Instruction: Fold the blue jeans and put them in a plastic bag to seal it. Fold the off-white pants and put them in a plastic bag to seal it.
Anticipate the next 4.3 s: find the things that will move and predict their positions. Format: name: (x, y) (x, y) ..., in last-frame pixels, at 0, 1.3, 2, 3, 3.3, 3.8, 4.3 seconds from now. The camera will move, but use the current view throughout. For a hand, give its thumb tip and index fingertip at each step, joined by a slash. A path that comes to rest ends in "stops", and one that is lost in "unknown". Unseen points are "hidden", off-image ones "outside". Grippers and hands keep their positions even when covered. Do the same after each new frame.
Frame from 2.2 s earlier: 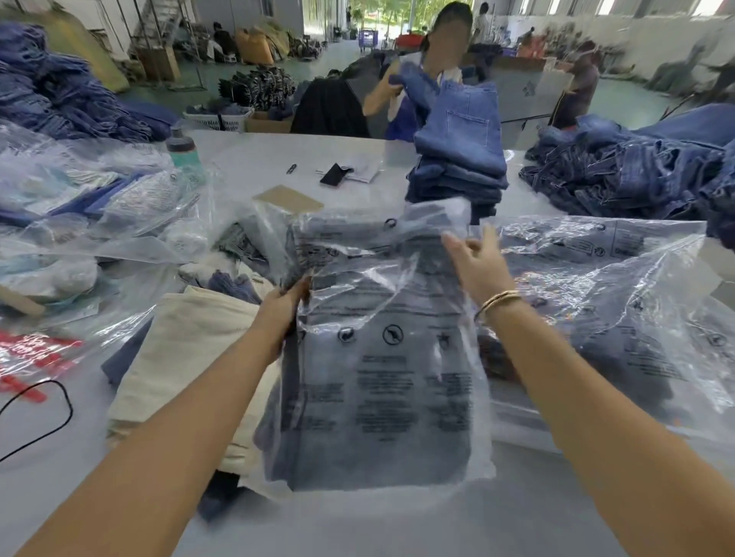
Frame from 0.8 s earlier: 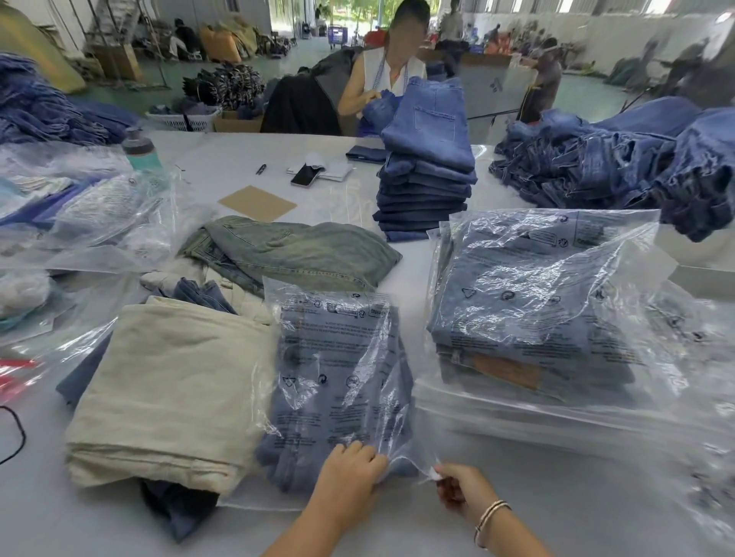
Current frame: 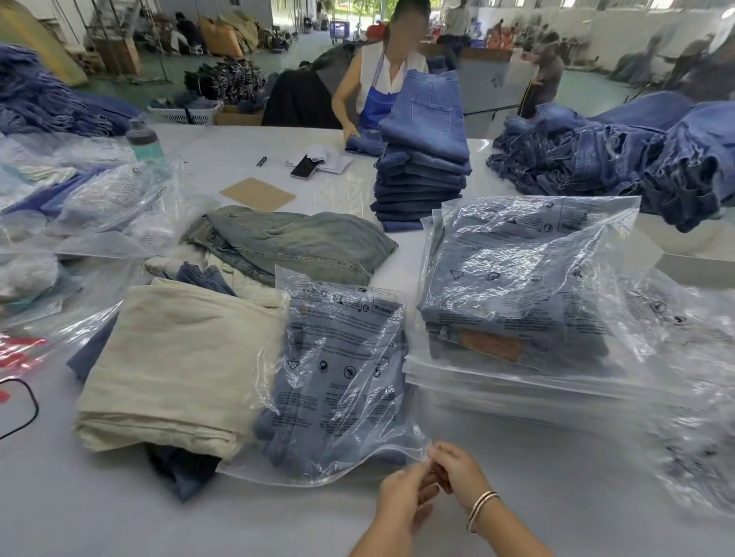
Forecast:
blue jeans in clear plastic bag: (336, 377) (361, 392) (318, 357) (533, 259) (544, 268) stops
off-white pants: (184, 368) (184, 368) (184, 368) (184, 368) (184, 368) (184, 368) (199, 364)
left hand: (434, 466)/(440, 474) (308, 463)/(302, 465) (261, 376)/(271, 355) (456, 294)/(456, 290) (471, 299)/(450, 294) (433, 306)/(423, 313) (267, 387)/(254, 360)
right hand: (429, 455)/(437, 467) (409, 443)/(393, 466) (349, 333)/(337, 335) (560, 286)/(562, 289) (605, 310)/(612, 317) (576, 343)/(640, 302) (471, 334)/(486, 292)

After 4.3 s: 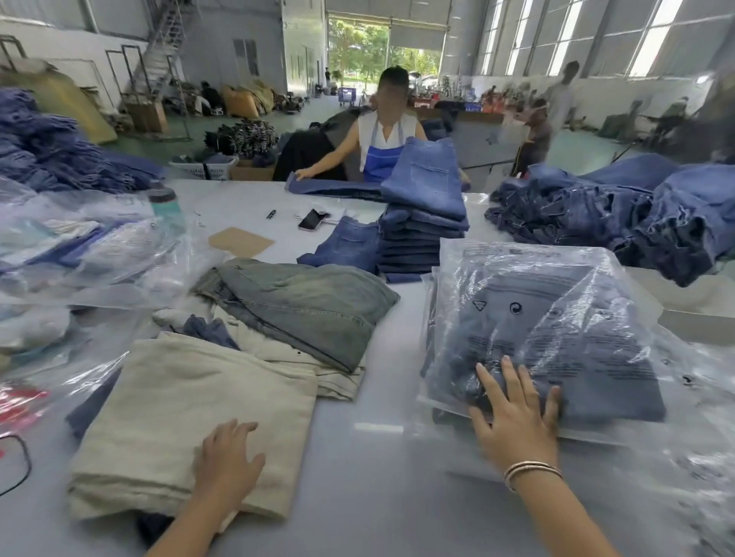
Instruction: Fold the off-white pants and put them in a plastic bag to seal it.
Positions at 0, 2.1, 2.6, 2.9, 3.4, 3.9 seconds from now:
off-white pants: (197, 423) (273, 359) (298, 462) (277, 453) (287, 460) (326, 426)
right hand: (471, 396)/(485, 353) (291, 390)/(277, 372) (370, 519)/(394, 496) (326, 488)/(325, 465) (348, 490)/(365, 489) (468, 395)/(455, 388)

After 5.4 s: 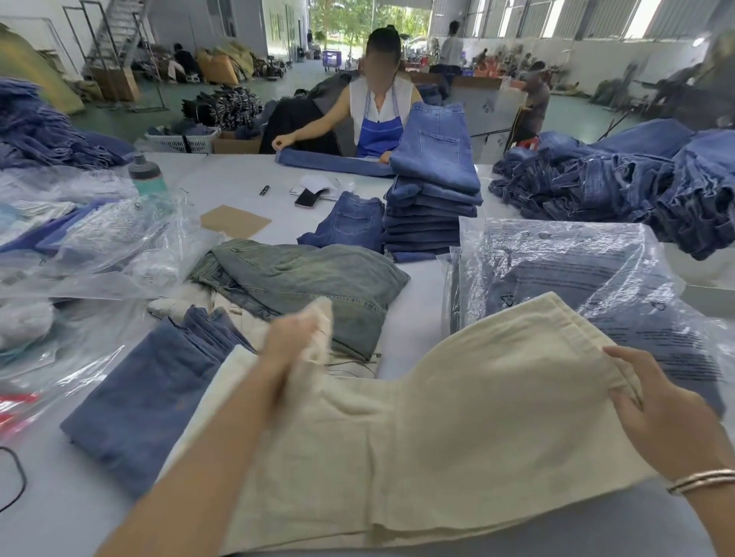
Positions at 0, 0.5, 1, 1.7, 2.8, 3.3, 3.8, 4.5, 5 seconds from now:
off-white pants: (402, 448) (407, 450) (429, 448) (440, 455) (357, 516) (362, 483) (346, 474) (373, 479) (365, 477)
left hand: (308, 310)/(313, 327) outside/(347, 496) (269, 482)/(305, 448) (256, 408)/(251, 395) (317, 424)/(348, 425) (283, 457)/(294, 456) (263, 452)/(258, 454) (263, 453)/(263, 441) (272, 492)/(236, 482)
right hand: (611, 391)/(615, 350) (573, 400)/(597, 382) (650, 368)/(669, 392) (711, 387)/(708, 351) (328, 411)/(315, 347) (385, 531)/(362, 497) (453, 461)/(447, 420) (478, 520)/(471, 526) (462, 481)/(464, 484)

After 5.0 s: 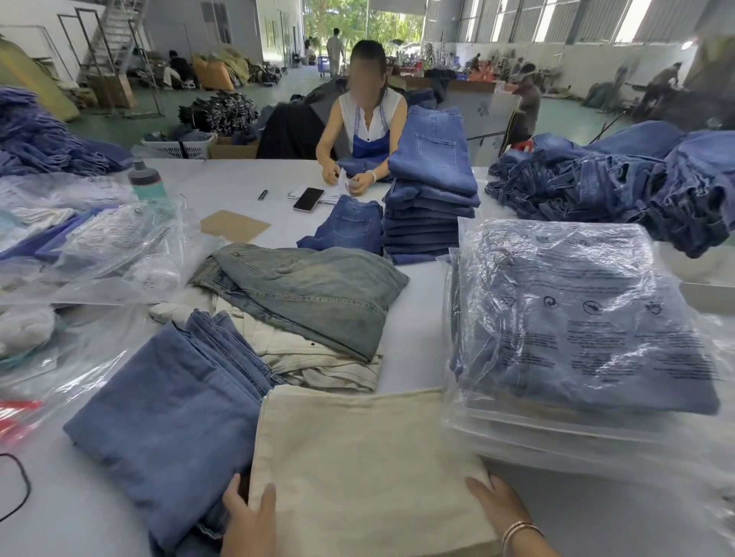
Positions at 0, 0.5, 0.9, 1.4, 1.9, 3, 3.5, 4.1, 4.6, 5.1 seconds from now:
off-white pants: (370, 477) (373, 479) (389, 504) stops
clear printed plastic bag: hidden hidden hidden outside outside outside (616, 501) (344, 506) (312, 510) (260, 520)
left hand: (277, 493)/(241, 484) (280, 488)/(263, 480) outside/(374, 502) (474, 529)/(471, 483) (496, 494)/(466, 479) (511, 479)/(529, 491) unknown
right hand: (466, 479)/(468, 482) (464, 511)/(487, 464) (415, 517)/(423, 470) (509, 530)/(494, 519) (712, 502)/(701, 493) (682, 492)/(655, 487) unknown

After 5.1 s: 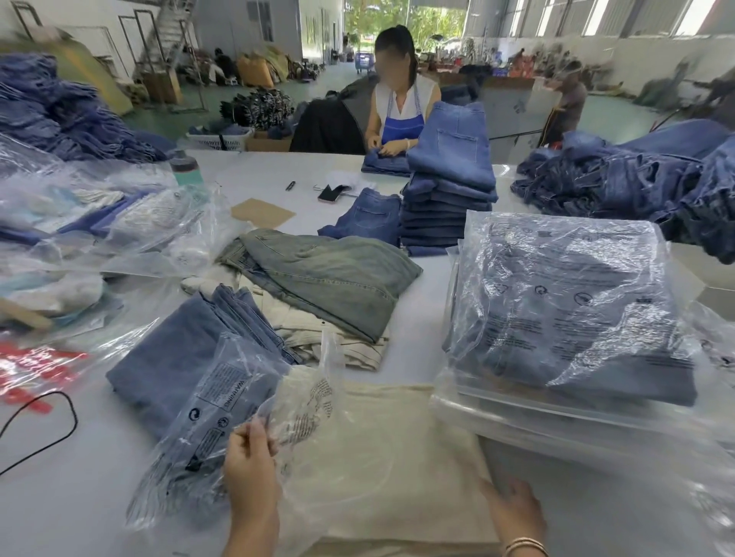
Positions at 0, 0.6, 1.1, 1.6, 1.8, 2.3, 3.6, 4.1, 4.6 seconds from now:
off-white pants: (385, 465) (385, 465) (385, 465) (385, 465) (385, 465) (361, 474) (347, 464) (377, 403) (401, 398)
clear printed plastic bag: (253, 442) (253, 433) (243, 429) (245, 432) (245, 430) (246, 416) (247, 424) (216, 431) (243, 388)
left hand: (262, 422)/(274, 434) (327, 435)/(320, 419) (346, 512)/(355, 487) (336, 479)/(343, 467) (306, 450)/(313, 453) (294, 414)/(303, 401) (325, 428)/(346, 434) (298, 405)/(300, 408) (345, 337)/(359, 321)
right hand: (471, 482)/(500, 479) (452, 500)/(491, 473) (381, 431)/(379, 445) (396, 366)/(392, 373) (403, 389)/(397, 399) (435, 487)/(434, 444) (375, 451)/(382, 413) (428, 340)/(440, 332) (443, 338)/(466, 344)

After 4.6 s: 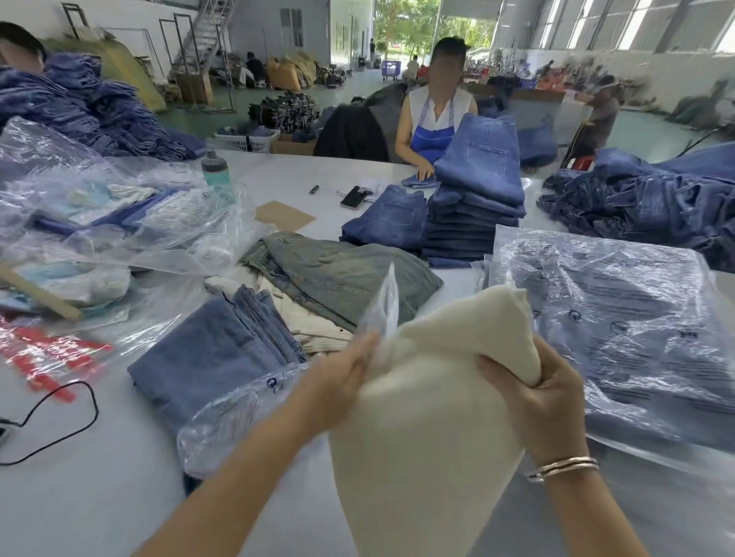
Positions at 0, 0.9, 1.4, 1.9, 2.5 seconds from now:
off-white pants: (431, 425) (382, 483) (406, 493) (408, 449) (427, 439)
clear printed plastic bag: (270, 402) (226, 390) (288, 374) (302, 384) (313, 378)
left hand: (369, 352)/(383, 335) (342, 343)/(364, 343) (361, 442)/(374, 398) (322, 451)/(331, 475) (339, 448)/(346, 455)
right hand: (473, 362)/(497, 370) (360, 413)/(365, 394) (374, 388)/(386, 374) (393, 495)/(374, 461) (385, 457)/(381, 420)

